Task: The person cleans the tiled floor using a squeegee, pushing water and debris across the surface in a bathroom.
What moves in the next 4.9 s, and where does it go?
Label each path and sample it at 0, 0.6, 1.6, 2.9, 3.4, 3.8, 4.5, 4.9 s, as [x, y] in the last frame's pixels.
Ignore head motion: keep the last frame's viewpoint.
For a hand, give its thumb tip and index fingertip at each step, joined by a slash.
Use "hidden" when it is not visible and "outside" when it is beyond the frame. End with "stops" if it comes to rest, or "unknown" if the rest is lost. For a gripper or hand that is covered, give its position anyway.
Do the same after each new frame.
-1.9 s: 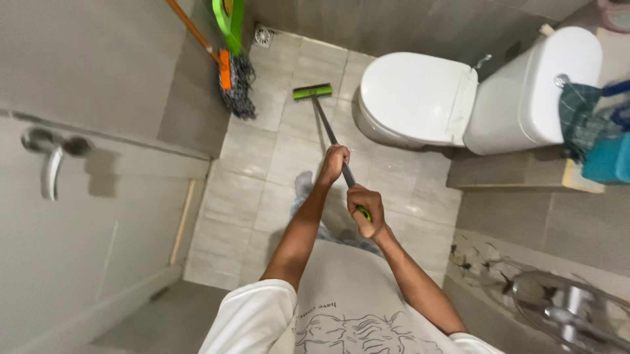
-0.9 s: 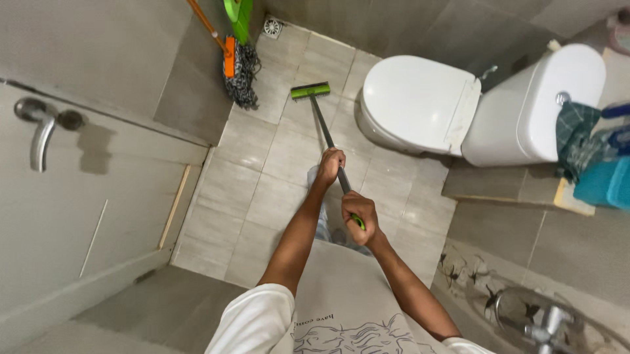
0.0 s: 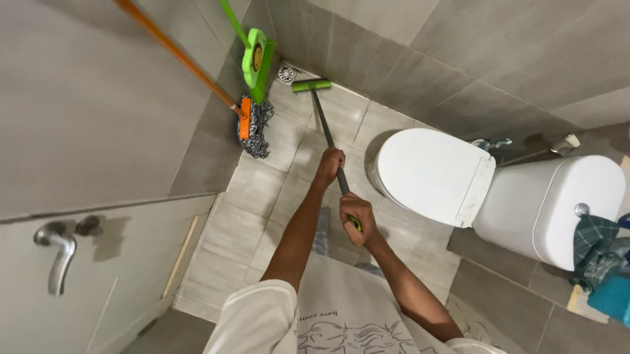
green floor squeegee with long gray handle: [327, 133] [348, 229] [320, 194] [374, 283] [345, 258] [305, 226] [369, 281] [397, 310]
left hand: [344, 160]/[341, 164] [364, 233]/[362, 237] [342, 206]/[340, 210] [385, 265]/[387, 270] [365, 251]/[366, 256] [330, 223]/[332, 226] [383, 255]/[384, 259] [403, 276]/[405, 281]
right hand: [349, 224]/[352, 222] [394, 336]/[398, 331] [359, 293]/[363, 288] outside outside/[426, 349] [375, 312]/[378, 307] outside outside

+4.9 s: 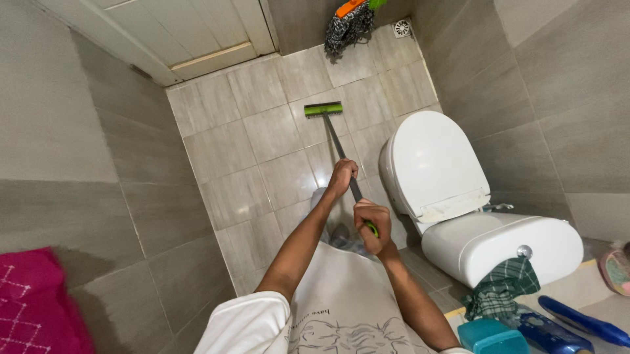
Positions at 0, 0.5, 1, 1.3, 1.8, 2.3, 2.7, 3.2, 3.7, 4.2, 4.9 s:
green floor squeegee with long gray handle: [339, 148] [328, 96] [319, 48] [327, 76] [342, 152] [317, 129] [282, 75] [281, 78] [309, 135] [278, 102] [249, 57]
left hand: [356, 169]/[353, 175] [345, 127]/[344, 133] [335, 84]/[335, 91] [345, 104]/[344, 110] [363, 166]/[363, 171] [341, 149]/[341, 153] [310, 101]/[310, 107] [304, 97]/[308, 107] [325, 142]/[332, 150] [298, 115]/[307, 123] [274, 77]/[280, 84]
right hand: [359, 229]/[365, 227] [344, 169]/[351, 165] [337, 108]/[343, 105] [356, 135]/[359, 133] [393, 225]/[399, 222] [358, 201]/[362, 198] [312, 129]/[316, 125] [306, 126]/[311, 124] [353, 179]/[360, 195] [314, 139]/[325, 148] [278, 90]/[289, 99]

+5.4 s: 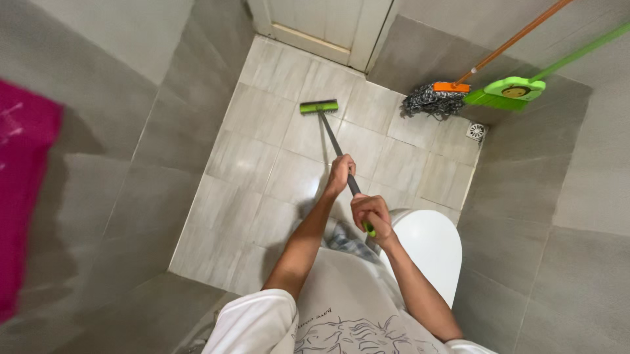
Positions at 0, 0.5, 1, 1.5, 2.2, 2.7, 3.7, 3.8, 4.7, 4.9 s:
green floor squeegee with long gray handle: [336, 146] [321, 171] [316, 125] [316, 51] [328, 109] [327, 132] [309, 12] [314, 20] [376, 77] [366, 60]
left hand: [349, 160]/[350, 168] [338, 175]/[341, 185] [334, 139]/[334, 146] [332, 76]/[337, 88] [347, 120]/[348, 130] [344, 138]/[348, 150] [328, 37]/[335, 49] [332, 42]/[340, 53] [384, 84]/[392, 93] [375, 70]/[384, 79]
right hand: [365, 219]/[365, 227] [347, 247]/[353, 253] [344, 187]/[347, 194] [360, 91]/[365, 99] [388, 148]/[393, 159] [386, 180]/[389, 190] [379, 20]/[386, 30] [389, 27]/[395, 35] [470, 94]/[471, 100] [459, 70]/[463, 78]

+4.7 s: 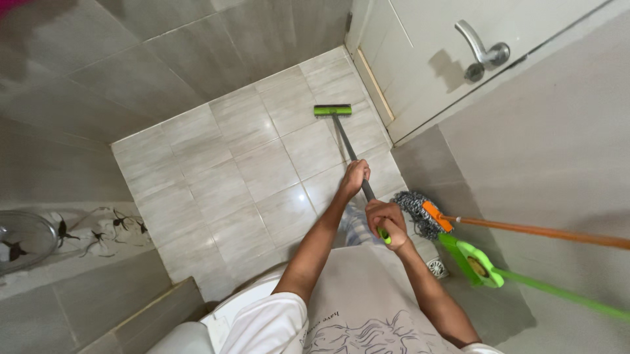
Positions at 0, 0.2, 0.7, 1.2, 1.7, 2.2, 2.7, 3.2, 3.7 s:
green floor squeegee with long gray handle: [349, 148] [355, 130] [366, 58] [371, 71] [384, 157] [385, 128] [372, 56] [366, 59] [361, 146]
left hand: [366, 161]/[366, 174] [370, 145]/[371, 158] [376, 86]/[379, 98] [377, 92]/[382, 107] [387, 163]/[391, 174] [389, 142]/[392, 154] [378, 82]/[385, 96] [377, 81]/[382, 96] [371, 156]/[377, 167]
right hand: [377, 225]/[380, 231] [392, 200]/[394, 209] [412, 99]/[416, 111] [419, 125]/[422, 131] [431, 234]/[433, 236] [434, 198]/[434, 202] [430, 102]/[431, 108] [427, 99]/[430, 108] [420, 218]/[422, 220]

